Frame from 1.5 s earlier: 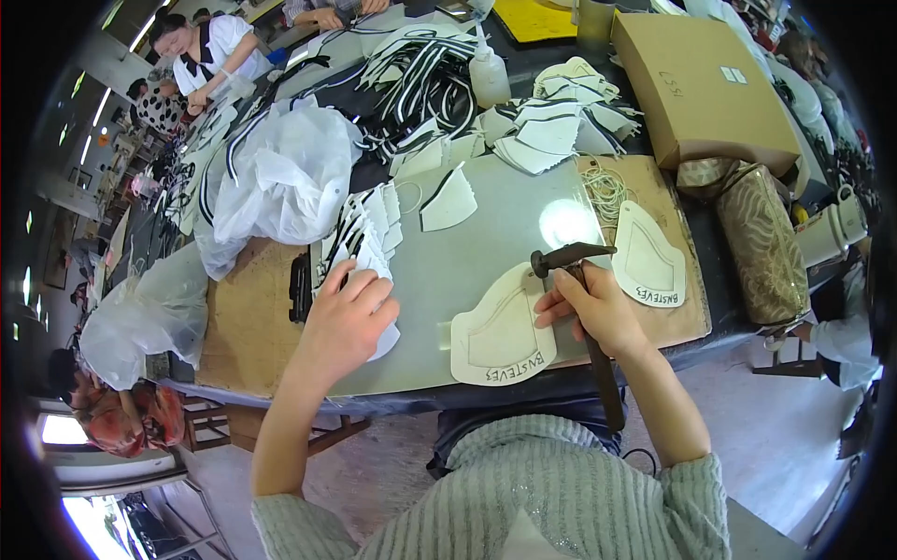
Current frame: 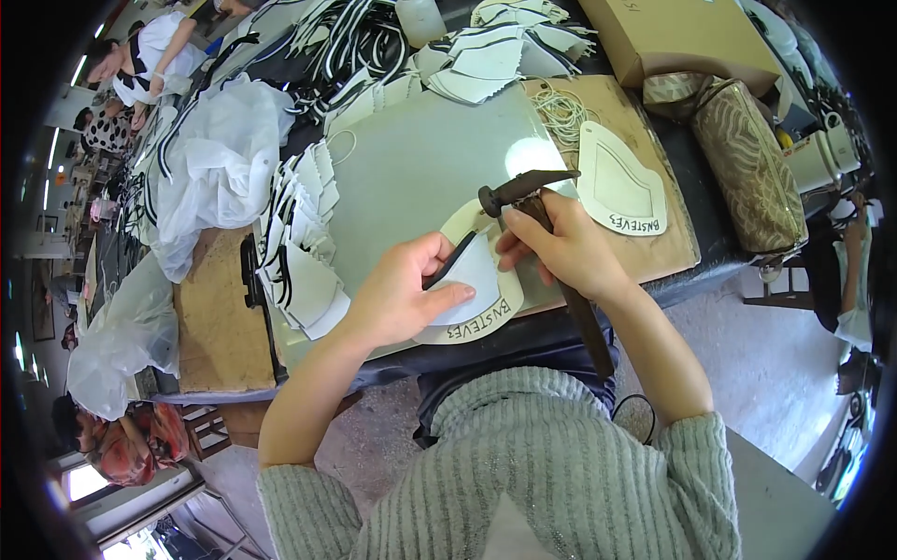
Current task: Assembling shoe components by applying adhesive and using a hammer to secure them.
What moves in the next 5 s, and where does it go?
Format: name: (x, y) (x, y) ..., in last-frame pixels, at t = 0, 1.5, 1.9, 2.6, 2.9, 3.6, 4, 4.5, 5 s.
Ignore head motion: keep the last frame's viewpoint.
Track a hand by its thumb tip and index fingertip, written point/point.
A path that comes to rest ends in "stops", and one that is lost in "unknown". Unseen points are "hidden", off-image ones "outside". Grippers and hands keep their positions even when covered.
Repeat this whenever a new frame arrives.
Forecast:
hammer with wooden handle: (561, 266) (529, 278) (531, 272) (518, 234) (524, 246) (525, 235) (526, 236) (522, 232) (527, 206)
white shoe piece with black trim: (467, 277) (460, 289) (459, 275) (472, 274) (478, 276) (494, 272) stops
left hand: (469, 290)/(452, 274) (445, 305)/(427, 278) (474, 355)/(460, 305) (494, 356)/(491, 306) (465, 283)/(452, 245) (476, 273)/(478, 249) (479, 281)/(470, 251) (473, 274)/(469, 249) (470, 280)/(469, 256)
right hand: (510, 213)/(509, 221) (495, 275)/(497, 279) (498, 270)/(498, 273) (506, 254)/(531, 235) (517, 262)/(528, 248) (525, 252)/(539, 233) (530, 246)/(535, 228) (520, 245)/(533, 227) (506, 234)/(526, 216)

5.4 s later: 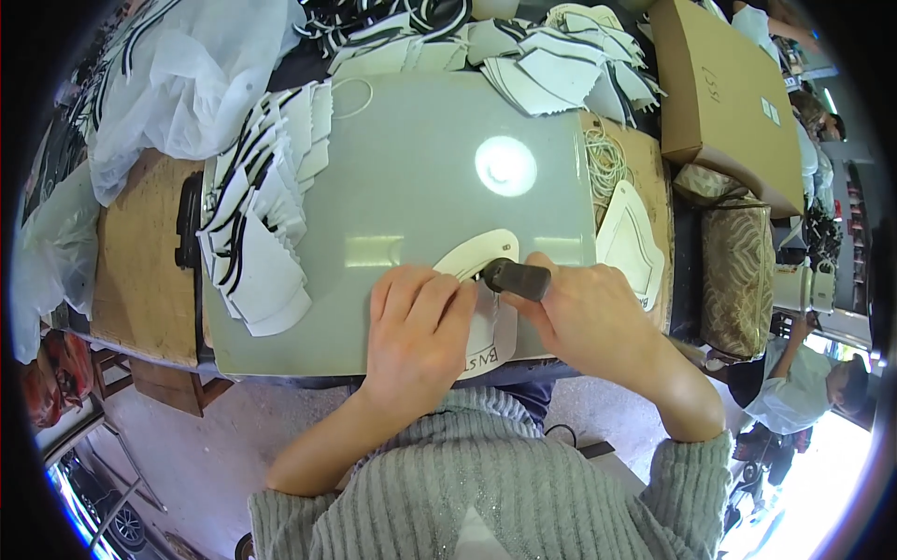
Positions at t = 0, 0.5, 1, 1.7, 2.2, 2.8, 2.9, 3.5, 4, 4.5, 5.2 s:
hammer with wooden handle: (533, 284) (620, 198) (582, 174) stops
translucent glue squeeze bottle: (495, 6) (495, 6) (495, 6) outside (549, 192) (586, 208) (537, 226) (694, 304) (670, 313) (720, 358) (722, 261)
white shoe piece with black trim: (484, 315) (472, 299) (398, 186) (430, 230) (454, 218) (421, 238) (419, 232) (414, 213) (369, 187) (411, 191) (501, 204)
left hand: (462, 303)/(473, 282) (463, 284)/(461, 283) (364, 170)/(348, 135) (403, 224)/(408, 188) (449, 222)/(425, 162) (573, 260)/(562, 152) (590, 309)/(564, 158) (411, 243)/(375, 201) (369, 218)/(350, 168) (401, 220)/(400, 203) (503, 239)/(490, 223)
right hand: (525, 298)/(541, 283) (578, 174)/(595, 162) (526, 259)/(536, 210) outside (564, 224)/(579, 143) (570, 262)/(638, 183) (514, 276)/(613, 177) (719, 369)/(712, 257) (701, 362)/(703, 274) (754, 398)/(752, 279) (761, 290)/(745, 237)

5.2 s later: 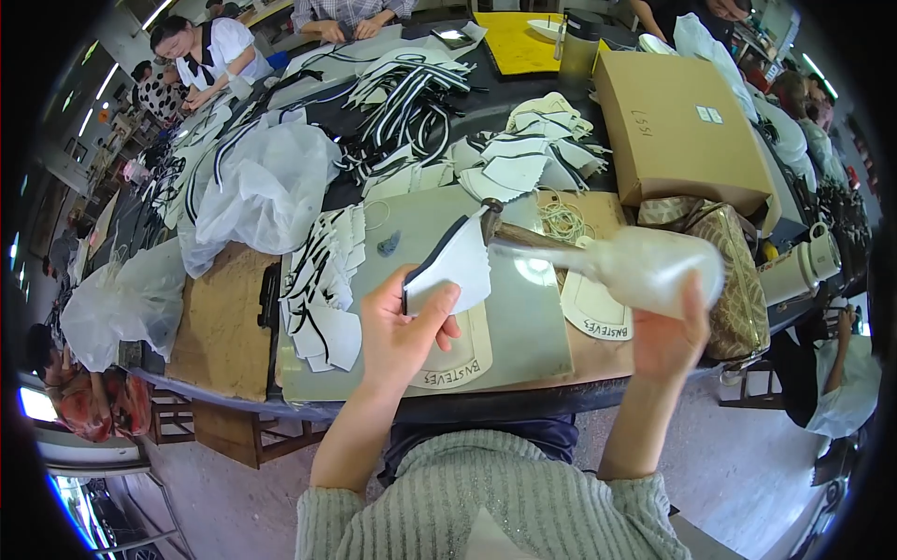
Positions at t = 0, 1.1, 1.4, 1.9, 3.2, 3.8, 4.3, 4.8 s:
translucent glue squeeze bottle: (655, 270) (652, 271) (654, 284) (632, 301) (578, 381) (595, 348) (605, 310) (682, 280)
white shoe piece with black trim: (454, 269) (466, 274) (464, 270) (462, 264) (451, 254) (453, 268) (472, 279) (432, 244)
left hand: (451, 286)/(449, 281) (469, 290)/(463, 265) unknown
right hand: (696, 277)/(678, 242) (681, 291)/(697, 246) (674, 321)/(714, 270) (643, 350)/(695, 278) (607, 409)/(696, 385) (597, 414)/(667, 392) (605, 366)/(692, 324) (708, 299)/(689, 260)

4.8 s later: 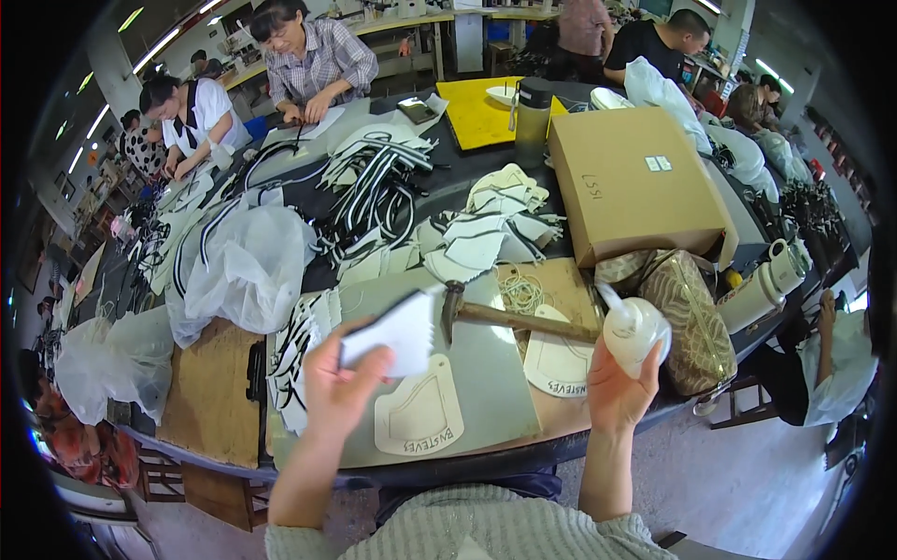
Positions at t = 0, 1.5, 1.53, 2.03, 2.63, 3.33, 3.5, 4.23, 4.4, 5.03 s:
translucent glue squeeze bottle: (634, 333) (629, 315) (635, 315) (629, 311) (619, 311) (617, 284) (603, 253) (607, 229) (612, 231) (620, 232)
white shoe piece with black trim: (394, 336) (441, 193) stops
stack of white shoe pieces with black trim: (474, 235) (477, 228) (476, 229) (447, 199) (419, 148) (419, 134) (432, 141) (432, 172) (434, 169) (414, 313)
white shoe piece with black trim: hidden hidden hidden hidden hidden hidden (503, 175) (520, 191) stops
left hand: (391, 353)/(382, 322) (423, 262)/(453, 216) (428, 258)/(455, 217) (427, 216)/(435, 191) (414, 175)/(399, 138) (429, 162)/(394, 117) (438, 166)/(405, 120) (409, 176)/(397, 146) (416, 176)/(395, 145) (410, 310)/(402, 281)
right hand: (660, 347)/(640, 313) (641, 316)/(611, 293) (646, 317)/(617, 293) (640, 320)/(612, 292) (635, 313)/(608, 288) (634, 290)/(588, 267) (626, 260)/(567, 232) (616, 235)/(573, 208) (621, 237)/(579, 209) (623, 238)/(584, 208)

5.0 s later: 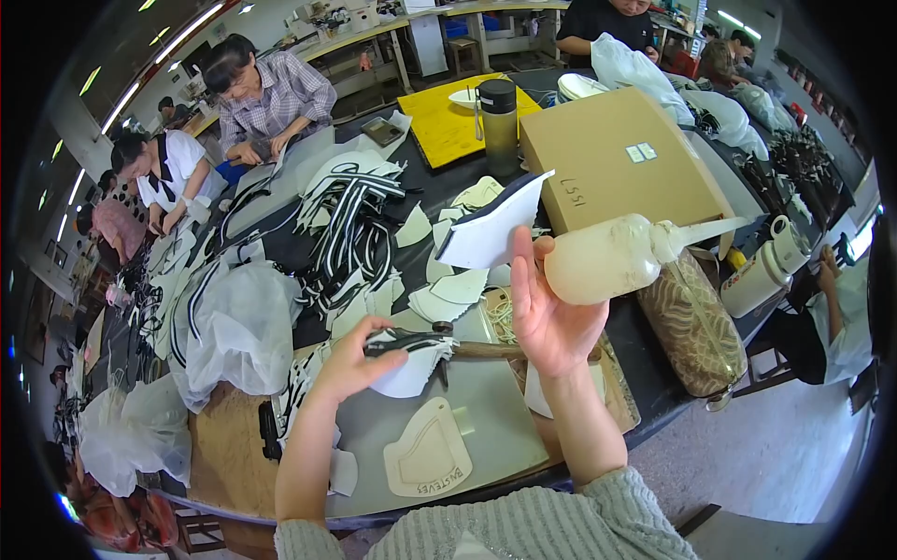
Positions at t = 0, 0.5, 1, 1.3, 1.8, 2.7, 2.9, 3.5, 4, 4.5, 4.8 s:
translucent glue squeeze bottle: (610, 258) (549, 264) (592, 272) (563, 308) (546, 347) (531, 377) (515, 364) (519, 369) (495, 391) (510, 393) (518, 386)
white shoe piece with black trim: (491, 228) (373, 260) (349, 288) (341, 296) (353, 287) (357, 291) (352, 297) (357, 308) (346, 311) (351, 313) (356, 317)
left hand: (405, 356)/(393, 324) (375, 280)/(393, 271) (344, 301)/(367, 294) (342, 307)/(367, 297) (346, 302)/(371, 292) (358, 304)/(376, 292) (347, 303)/(368, 291) (349, 316)/(366, 305) (345, 318)/(359, 304) (344, 321)/(359, 314) (344, 327)/(360, 321)
right hand: (614, 260)/(566, 241) (573, 264)/(498, 246) (619, 301)/(651, 245) (577, 346)/(650, 267) (535, 395)/(605, 344) (521, 430)/(556, 358) (513, 425)/(571, 377) (524, 414)/(569, 386) (525, 410)/(569, 389) (510, 417)/(561, 406) (513, 407)/(565, 398)

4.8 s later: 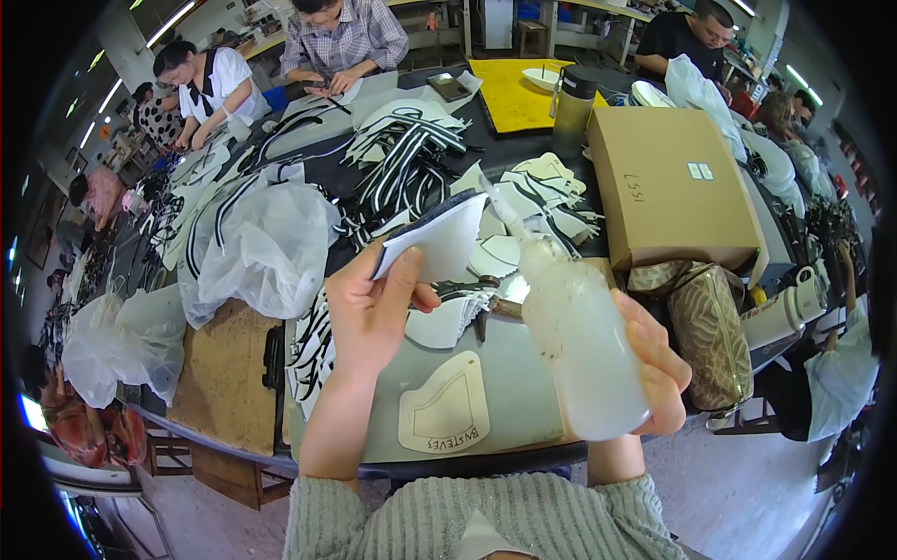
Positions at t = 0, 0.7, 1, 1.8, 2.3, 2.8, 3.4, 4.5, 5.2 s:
translucent glue squeeze bottle: (583, 343) (652, 283) (666, 296) (656, 291) (645, 284) (642, 282) (642, 282) stops
white shoe piece with black trim: (439, 239) (430, 170) (467, 189) stops
left hand: (410, 252)/(425, 251) (419, 170)/(419, 171) (462, 187)/(458, 185) (441, 355)/(441, 312) (439, 346)/(433, 308) (450, 356)/(442, 328) (436, 333)/(436, 328) (460, 370)/(462, 353) (452, 340)/(444, 293)
right hand: (570, 365)/(629, 359) (675, 298)/(663, 269) (685, 311)/(675, 281) (678, 307)/(662, 276) (665, 297)/(654, 271) (663, 293)/(651, 266) (664, 294)/(651, 265) (667, 299)/(653, 270) (670, 299)/(654, 269)

